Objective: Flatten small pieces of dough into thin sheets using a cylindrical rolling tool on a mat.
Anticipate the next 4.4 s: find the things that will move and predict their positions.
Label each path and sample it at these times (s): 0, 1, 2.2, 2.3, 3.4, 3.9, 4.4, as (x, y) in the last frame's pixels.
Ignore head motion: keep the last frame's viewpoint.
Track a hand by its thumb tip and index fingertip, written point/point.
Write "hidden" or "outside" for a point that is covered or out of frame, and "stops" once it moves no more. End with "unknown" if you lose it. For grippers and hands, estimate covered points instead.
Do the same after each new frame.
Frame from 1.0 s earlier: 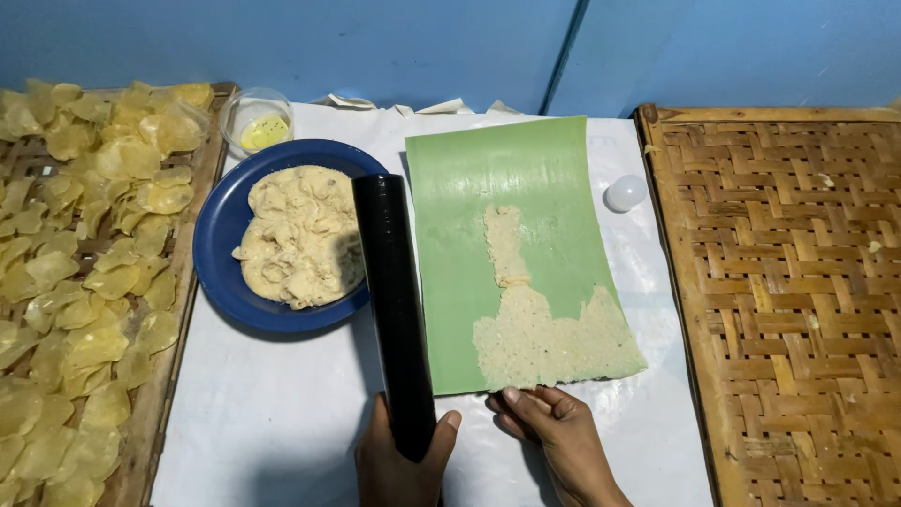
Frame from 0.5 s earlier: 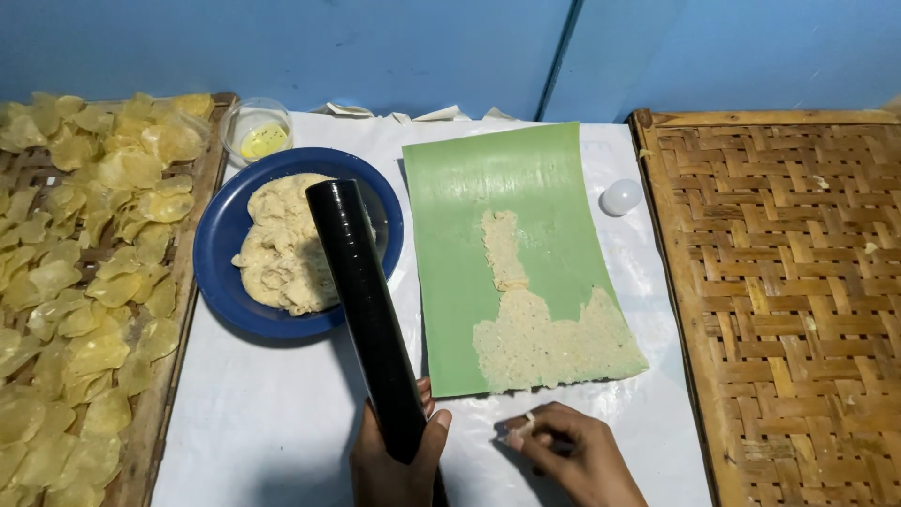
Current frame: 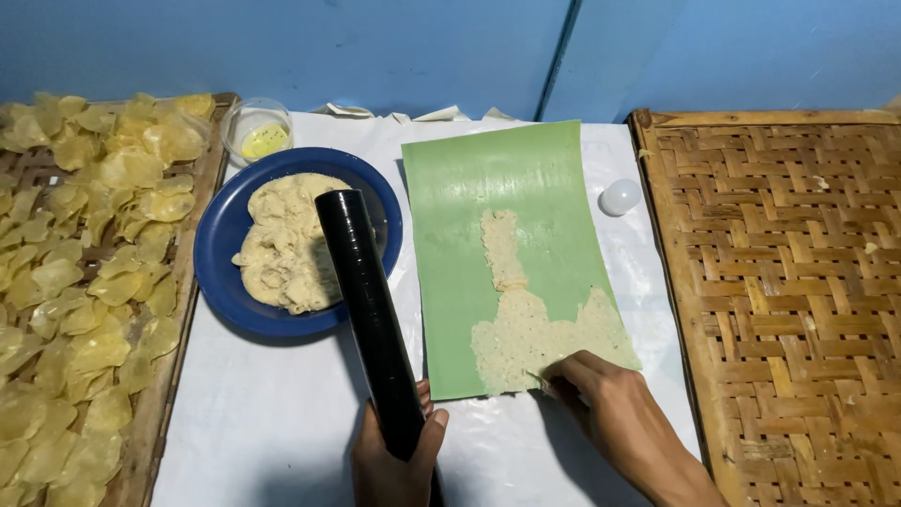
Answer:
black rolling pin: (374, 332) (392, 337) (513, 373) (513, 386) (485, 469) (400, 448) (338, 433)
small dough scrap: hidden hidden hidden hidden (523, 463) (480, 375) (457, 387)
left hand: (441, 414)/(421, 386) (443, 423)/(411, 418) (498, 401)/(477, 334) (498, 428)/(483, 362) (461, 465)/(466, 459) unknown
right hand: (566, 394)/(544, 382) (538, 389)/(540, 378) (576, 348)/(574, 289) (584, 382)/(584, 319) (531, 464)/(517, 444) (486, 379)/(483, 363) (472, 417)/(458, 387)

